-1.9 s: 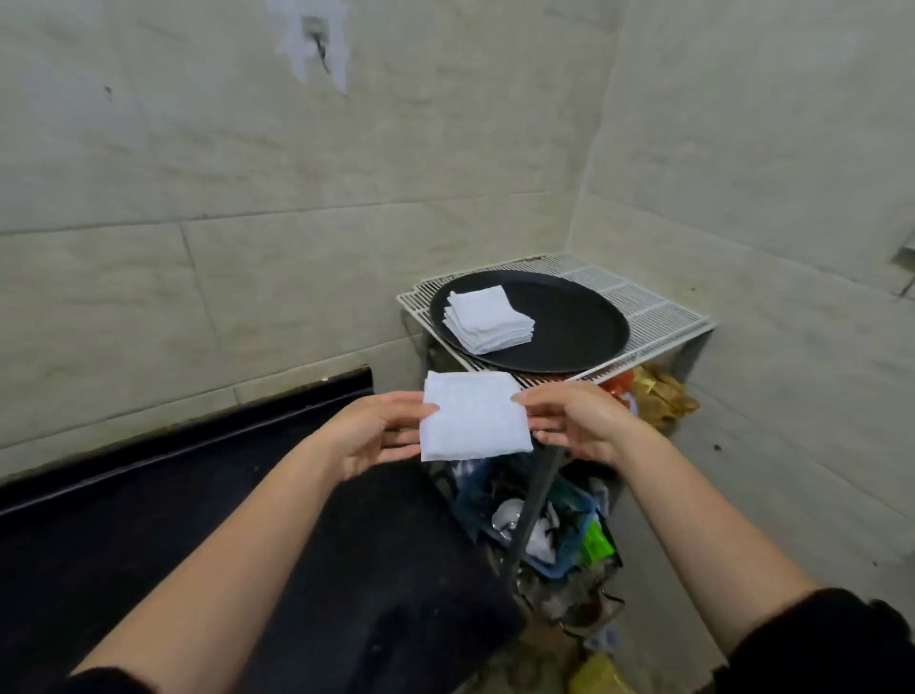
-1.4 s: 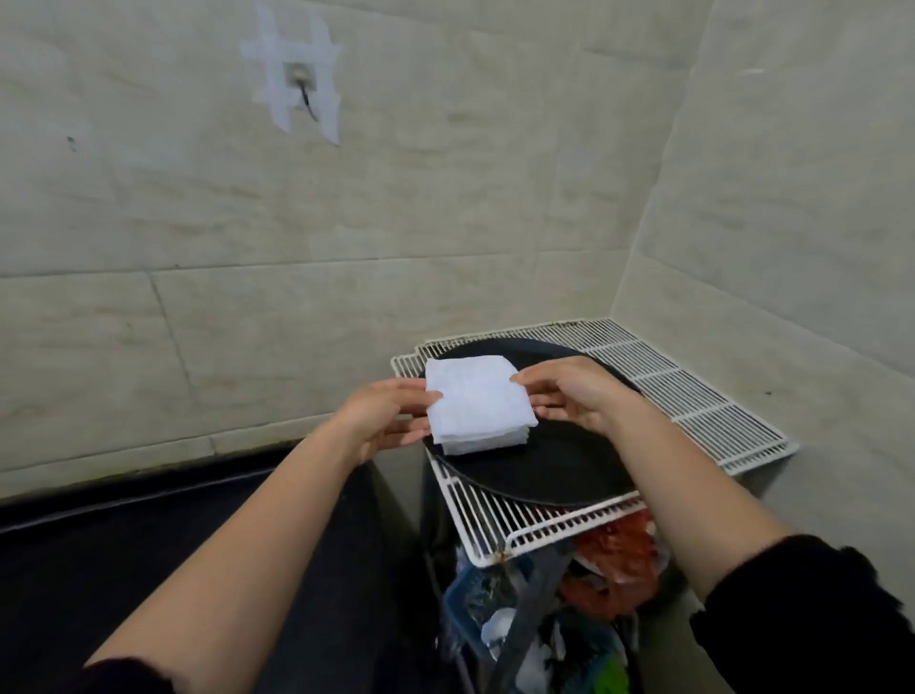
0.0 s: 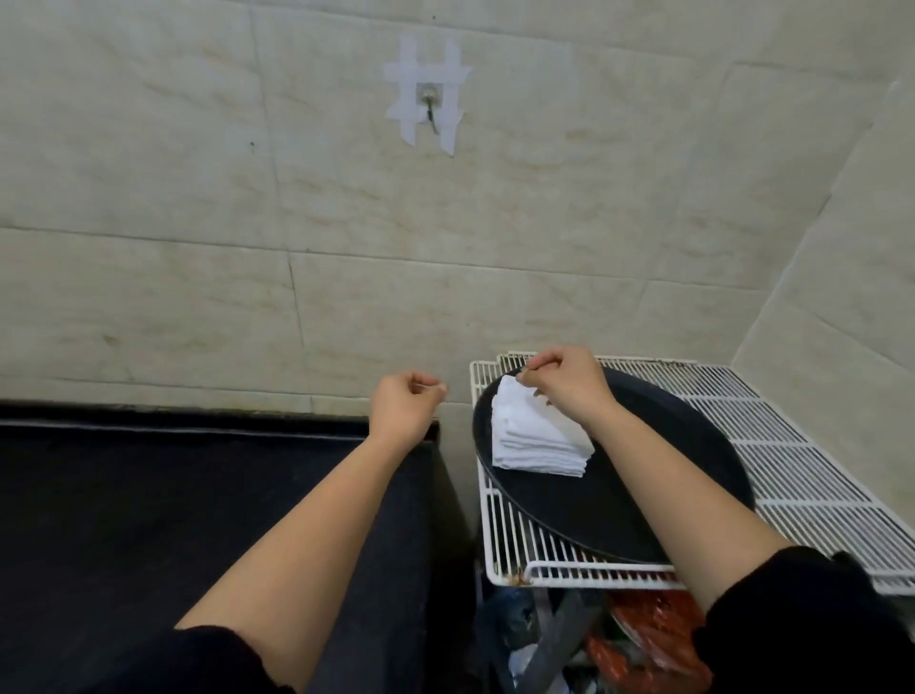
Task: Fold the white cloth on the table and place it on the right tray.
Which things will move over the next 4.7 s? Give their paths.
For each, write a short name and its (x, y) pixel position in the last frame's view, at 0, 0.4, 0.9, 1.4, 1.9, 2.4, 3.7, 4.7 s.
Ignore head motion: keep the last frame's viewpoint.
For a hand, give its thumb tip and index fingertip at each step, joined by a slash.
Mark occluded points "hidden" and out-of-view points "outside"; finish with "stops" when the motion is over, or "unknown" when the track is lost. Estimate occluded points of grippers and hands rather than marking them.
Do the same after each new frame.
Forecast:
left hand: (446, 384)/(440, 389) (172, 463)/(173, 464) outside outside outside outside outside outside
right hand: (520, 381)/(526, 375) (252, 458)/(256, 466) outside outside outside outside outside outside

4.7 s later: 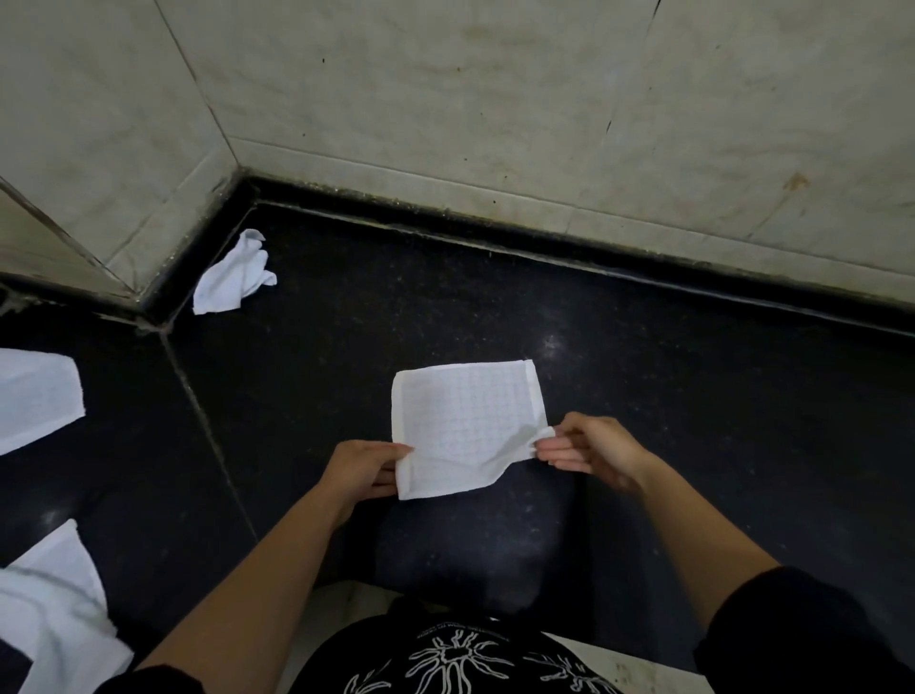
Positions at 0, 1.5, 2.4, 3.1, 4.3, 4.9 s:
white cloth: (466, 426) (471, 404) (467, 397) (467, 396) (437, 396) (425, 394)
left hand: (410, 450)/(414, 451) (417, 420)/(414, 410) (402, 383)/(400, 388) (405, 415)/(385, 433) (392, 406)/(402, 411) (395, 392)/(398, 413)
right hand: (556, 431)/(540, 437) (537, 391)/(534, 395) (536, 368)/(531, 365) (525, 391)/(549, 414) (449, 394)/(455, 383) (423, 416)/(413, 404)

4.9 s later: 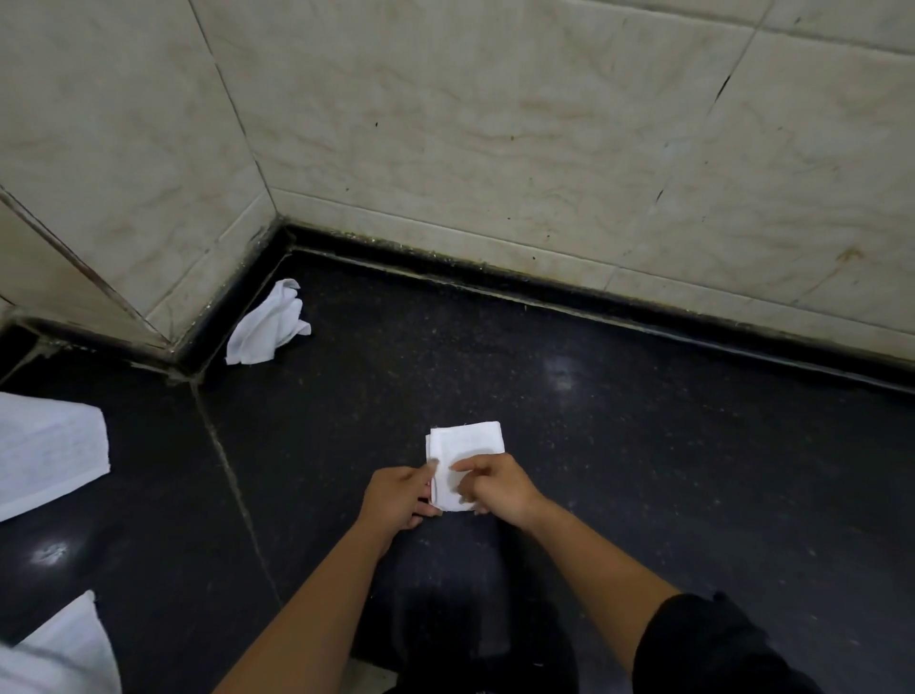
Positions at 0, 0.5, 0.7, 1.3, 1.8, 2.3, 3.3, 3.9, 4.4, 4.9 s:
white cloth: (465, 459) (467, 469) (467, 469) (468, 468) (466, 463) (495, 447) outside outside outside outside
left hand: (438, 460)/(438, 482) (439, 493)/(427, 484) (437, 494)/(425, 484) (441, 492)/(427, 483) (427, 465)/(436, 484) (473, 450)/(480, 449) outside outside outside outside
right hand: (466, 487)/(454, 471) (508, 464)/(491, 452) (503, 455)/(489, 434) (489, 466)/(500, 475) (478, 439)/(472, 441) (524, 437)/(513, 430) outside outside outside outside

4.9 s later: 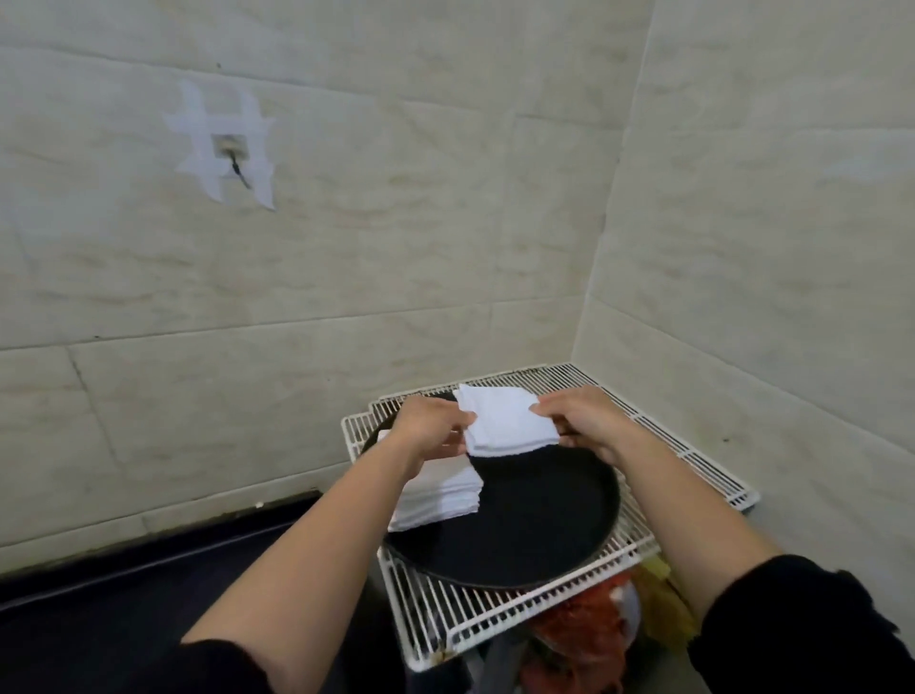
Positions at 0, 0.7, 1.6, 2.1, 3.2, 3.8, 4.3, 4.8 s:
white cloth: (505, 421) (528, 464) (523, 457) hidden hidden hidden hidden hidden
left hand: (473, 422)/(471, 420) (478, 446)/(480, 442) (313, 458)/(313, 448) outside unknown
right hand: (532, 411)/(530, 405) (537, 456)/(538, 456) (370, 444)/(373, 438) outside unknown

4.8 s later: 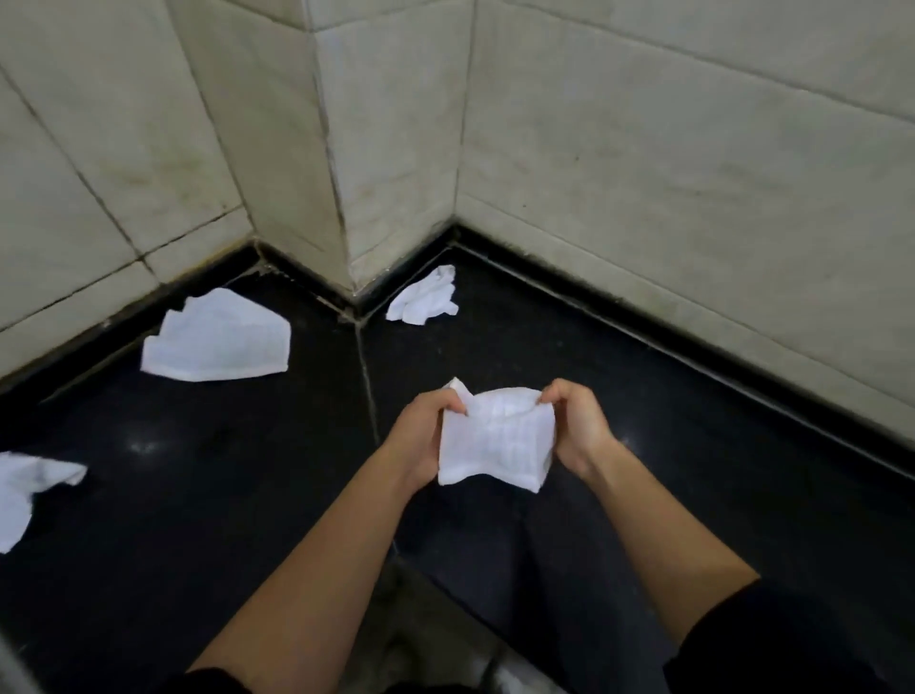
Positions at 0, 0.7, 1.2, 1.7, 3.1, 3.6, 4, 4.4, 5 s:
white cloth: (495, 435) (593, 501) (642, 433) (609, 502) (599, 469) (595, 470) (597, 468) (595, 470) (559, 453)
left hand: (468, 417)/(470, 415) (548, 497)/(537, 500) (572, 402)/(578, 395) (539, 510)/(550, 517) (544, 447)/(548, 443) (534, 448)/(524, 447) (551, 465)/(525, 452) (550, 480)/(528, 458) (519, 460)/(530, 460)
right hand: (536, 403)/(541, 407) (651, 530)/(664, 537) (715, 425)/(705, 429) (689, 540)/(672, 538) (657, 461)/(655, 472) (657, 458)/(669, 472) (647, 490)/(676, 496) (655, 488)/(664, 494) (558, 467)/(566, 462)

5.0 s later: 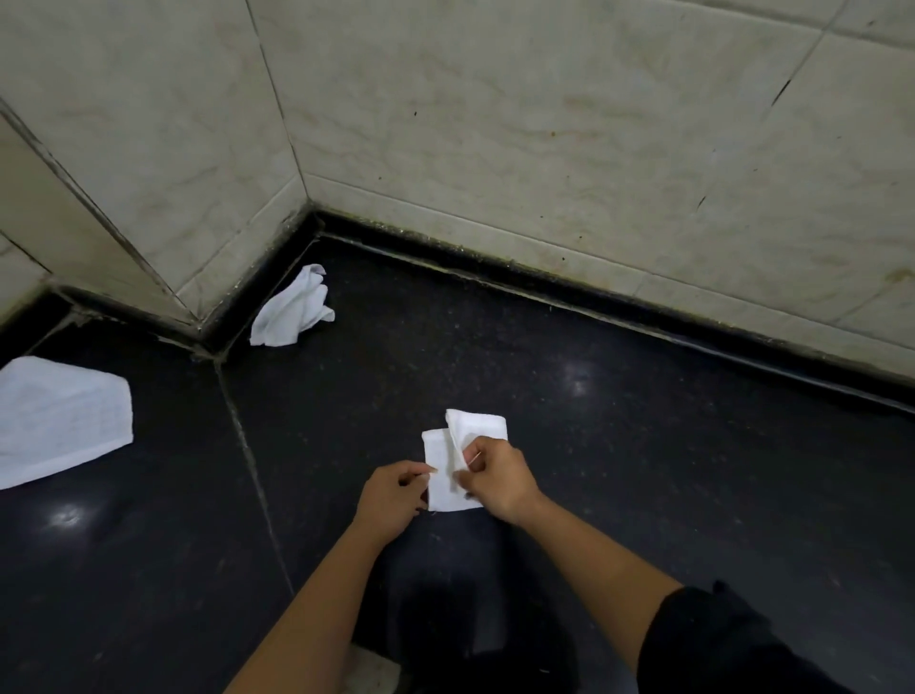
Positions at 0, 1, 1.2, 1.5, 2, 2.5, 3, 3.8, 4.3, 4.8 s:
white cloth: (462, 458) (462, 468) (459, 458) (505, 430) (748, 528) outside outside outside outside outside
left hand: (422, 475)/(435, 471) (427, 496)/(420, 480) (434, 482)/(432, 479) (483, 442)/(491, 447) (725, 517)/(729, 485) outside outside outside outside outside
right hand: (462, 475)/(467, 470) (485, 470)/(493, 469) (483, 453)/(490, 448) (531, 425)/(544, 423) (790, 551)/(777, 548) outside outside outside outside outside

